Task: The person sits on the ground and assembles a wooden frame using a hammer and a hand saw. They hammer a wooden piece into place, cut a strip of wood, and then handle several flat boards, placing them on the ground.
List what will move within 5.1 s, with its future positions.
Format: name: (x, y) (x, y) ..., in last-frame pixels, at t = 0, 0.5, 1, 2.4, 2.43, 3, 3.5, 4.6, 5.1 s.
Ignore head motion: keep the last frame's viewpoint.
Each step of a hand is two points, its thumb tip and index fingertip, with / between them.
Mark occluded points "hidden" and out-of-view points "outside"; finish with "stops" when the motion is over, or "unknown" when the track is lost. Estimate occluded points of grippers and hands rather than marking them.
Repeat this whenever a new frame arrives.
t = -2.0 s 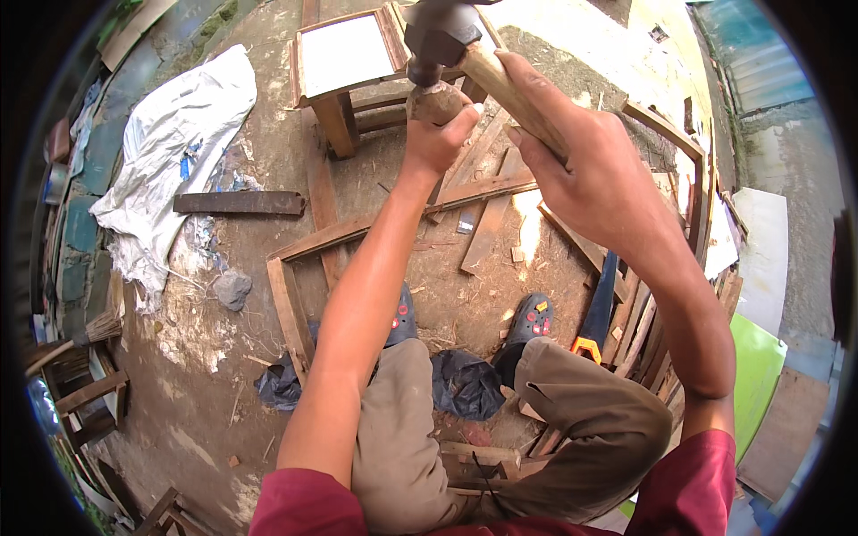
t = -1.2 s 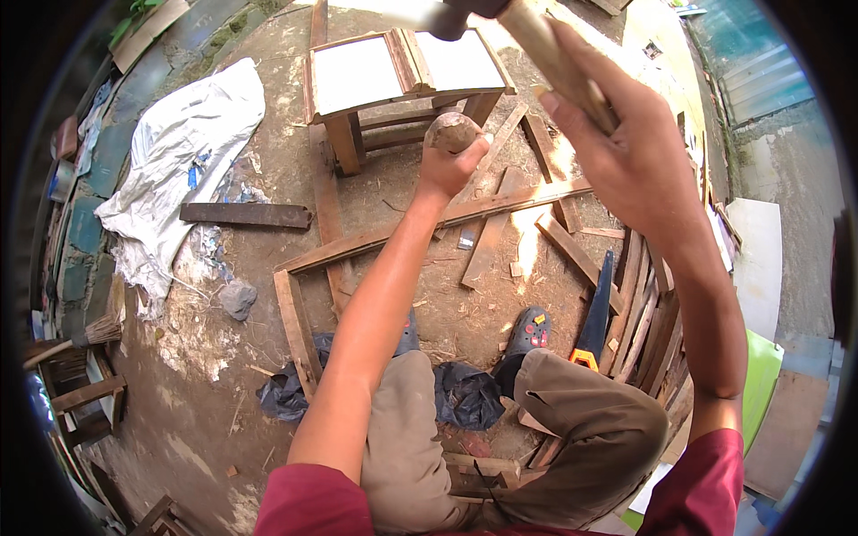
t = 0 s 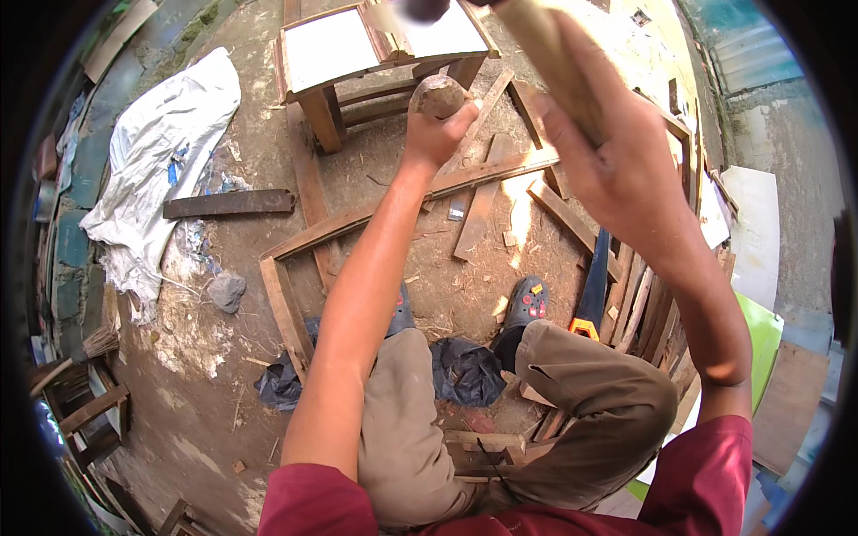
claw hammer with wooden handle: (528, 24) (531, 25) (510, 50) (509, 63) (516, 54) (500, 63) (517, 28) (550, 14) (487, 91)
machete with wooden handle: (438, 109) (428, 112) (436, 114) (439, 123) (439, 127) (434, 125) (433, 128) (430, 129) (424, 132)
left hand: (472, 109)/(466, 111) (468, 108)/(463, 113) (469, 114)/(463, 115) (474, 122)/(467, 125) (474, 124)/(466, 128) (470, 122)/(464, 125) (469, 121)/(464, 125) (468, 125)/(463, 132) (458, 123)/(453, 128)
right hand: (536, 119)/(536, 41) (543, 97)/(551, 22) (530, 132)/(525, 56) (544, 125)/(539, 56) (548, 122)/(544, 51) (540, 133)/(529, 57) (544, 103)/(539, 33) (548, 120)/(568, 90) (528, 157)/(540, 133)

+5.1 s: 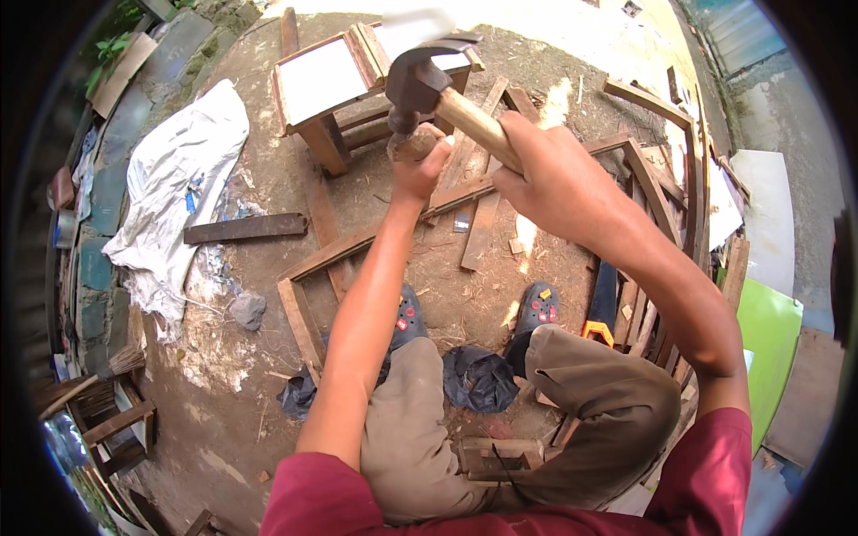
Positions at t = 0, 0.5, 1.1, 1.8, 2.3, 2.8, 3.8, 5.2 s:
claw hammer with wooden handle: (459, 111) (499, 63) (478, 68) (497, 48) (450, 122) (528, 102) (516, 294) (530, 277)
machete with wooden handle: (418, 151) (422, 154) (421, 155) (418, 157) (420, 158) (418, 157) (427, 195) (350, 211)
left hand: (449, 140)/(445, 145) (455, 142)/(451, 149) (452, 146)/(449, 149) (452, 146)/(449, 153) (449, 149)/(447, 152) (450, 145)/(446, 153) (450, 190)/(435, 197) (265, 200)/(292, 210)
right hand: (504, 169)/(514, 144) (515, 155)/(531, 132) (509, 152)/(522, 122) (513, 147)/(524, 121) (497, 164)/(501, 134) (537, 182)/(545, 162) (517, 323)/(516, 319) (530, 299)/(531, 298)

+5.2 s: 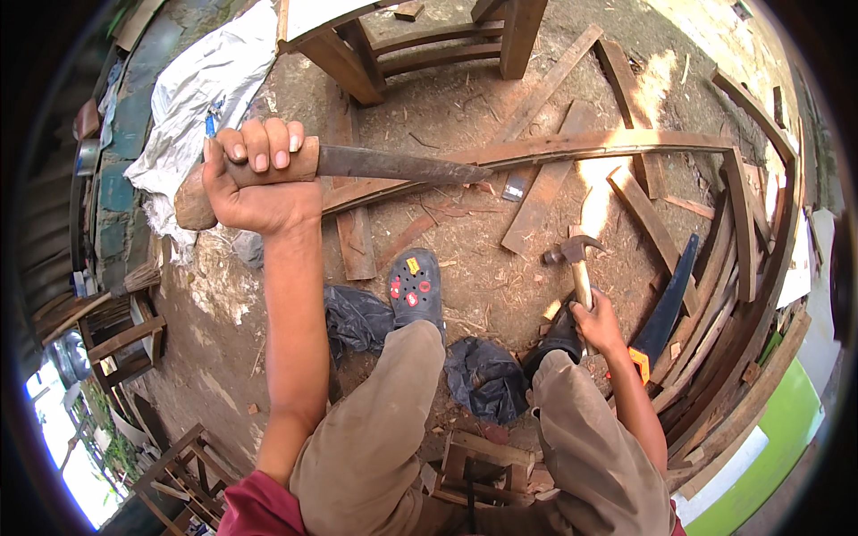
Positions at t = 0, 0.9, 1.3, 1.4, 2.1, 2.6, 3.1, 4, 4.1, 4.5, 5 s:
machete with wooden handle: (328, 161) (414, 218) (416, 220) (417, 219) (479, 214) (538, 248) (548, 294) (532, 196) (529, 192) (499, 157) (431, 147)
left hand: (206, 147)/(238, 161) (416, 159)/(422, 156) (418, 173)/(423, 161) (416, 172)/(422, 161) (459, 176)/(490, 187) (544, 283)/(547, 227) (507, 258)/(498, 244) (445, 185)/(421, 167) (444, 185)/(421, 167) (443, 180)/(418, 165) (451, 183)/(446, 97)
right hand: (573, 304)/(574, 301) (461, 180)/(470, 186) (470, 182)/(465, 191) (472, 198)/(468, 208) (478, 247)/(492, 223) (529, 275)/(534, 236) (548, 302)/(556, 281) (541, 189)/(560, 201) (531, 184)/(551, 196) (465, 152)/(481, 146) (412, 164)/(418, 128)

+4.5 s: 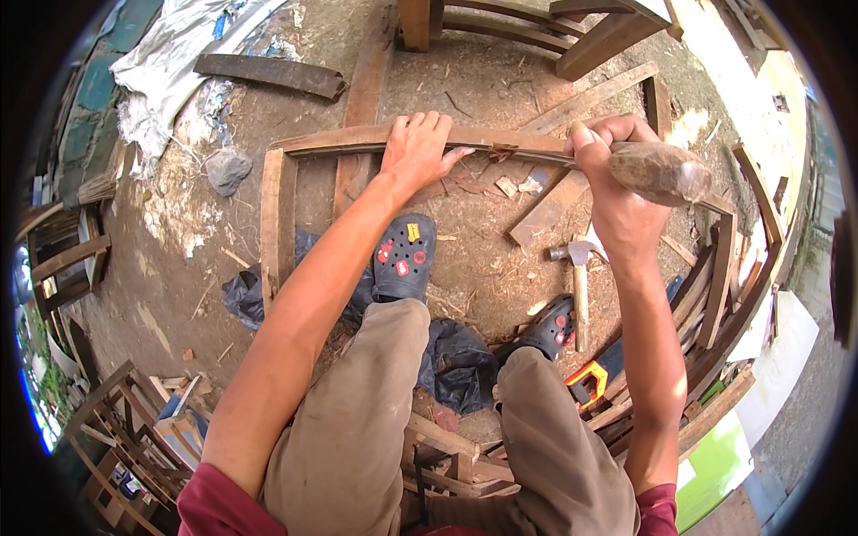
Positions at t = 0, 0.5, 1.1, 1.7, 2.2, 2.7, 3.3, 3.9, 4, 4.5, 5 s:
claw hammer with wooden handle: (581, 277) (581, 277) (577, 283) (677, 274) hidden hidden hidden (818, 188) hidden (771, 204) hidden
machete with wooden handle: (597, 158) (548, 119) (520, 101) (520, 86) (539, 69) (533, 82) (542, 94) (544, 98) (529, 84) (539, 109) (529, 73)
left hand: (467, 151)/(445, 127) (568, 168)/(592, 81) (597, 107)/(585, 108) (573, 75)/(565, 83) (592, 74)/(583, 82) (588, 86)/(583, 85) (593, 86)/(588, 84) (595, 95)/(588, 95) (583, 92)/(576, 94) (594, 96)/(587, 91) (577, 75)/(573, 77)
right hand: (565, 138)/(580, 139) (512, 126)/(527, 92) (572, 297)/(587, 291) (650, 294)/(654, 294) unknown

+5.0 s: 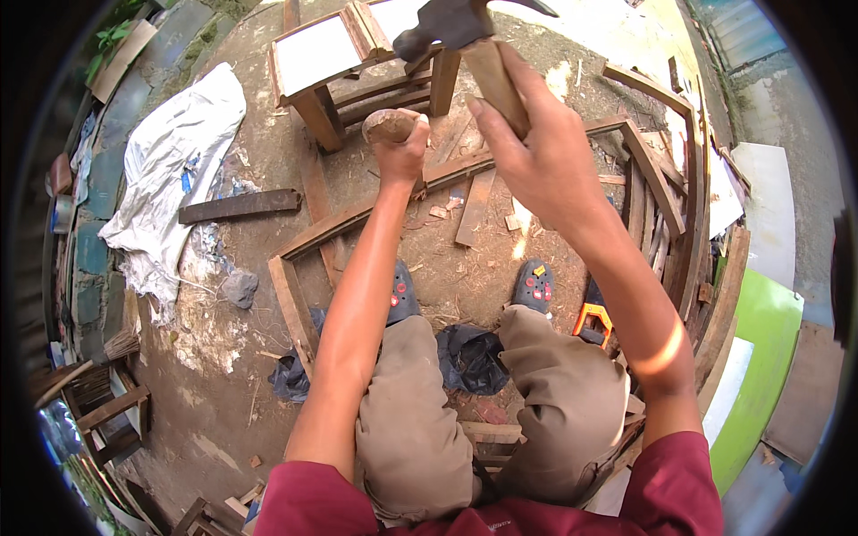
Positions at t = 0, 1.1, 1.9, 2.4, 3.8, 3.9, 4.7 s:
claw hammer with wooden handle: (483, 64) (429, 129) (423, 104) (420, 132) (411, 151) (397, 116) (416, 69)
machete with wooden handle: (399, 138) hidden (398, 158) (396, 161) (388, 152) (387, 152) (396, 151)
left hand: (425, 122)/(424, 124) (423, 131)/(431, 133) (437, 138)/(434, 137) (435, 135)/(429, 131) (443, 144)/(436, 141) stops
right hand: (483, 116)/(498, 64) (443, 166)/(442, 101) (446, 133)/(471, 123) (437, 165)/(468, 149) (421, 174)/(452, 161) (412, 160)/(448, 148) (424, 144)/(457, 138)

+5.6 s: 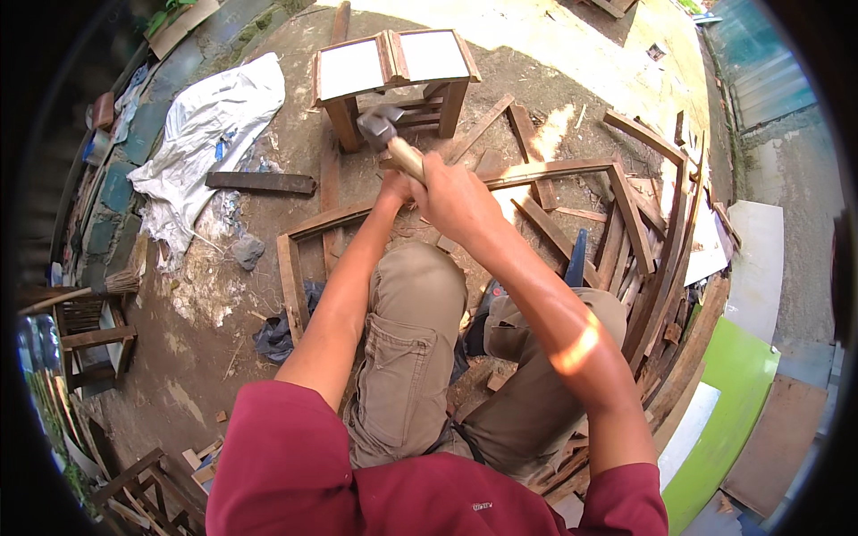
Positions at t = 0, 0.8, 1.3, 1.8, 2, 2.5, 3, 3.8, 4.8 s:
claw hammer with wooden handle: (402, 153) (416, 130) (471, 173) (455, 191) (457, 195) (455, 195) (454, 196) (457, 194) (454, 185)
machete with wooden handle: (391, 166) (399, 168) (403, 164) (402, 161) (405, 182) (405, 197) (413, 228) (423, 263) (397, 141)
long wooden frame: (489, 178) (489, 178) (489, 178) (489, 178) (489, 178) (489, 178) (489, 178) (489, 178) (441, 158)
left hand: (428, 162)/(425, 158) (430, 162)/(428, 160) (422, 157)/(419, 161) (419, 156)/(417, 159) (425, 179)/(421, 181) (426, 198)/(422, 196) (430, 236)/(430, 229) (435, 303)/(440, 291) (404, 106)/(400, 126)
right hand: (409, 170)/(431, 161) (420, 160)/(441, 163) (471, 187)/(486, 190) (458, 204)/(468, 205) (457, 209)/(468, 208) (456, 209)/(467, 208) (455, 209)/(466, 208) (456, 208)/(467, 207) (453, 201)/(464, 200)

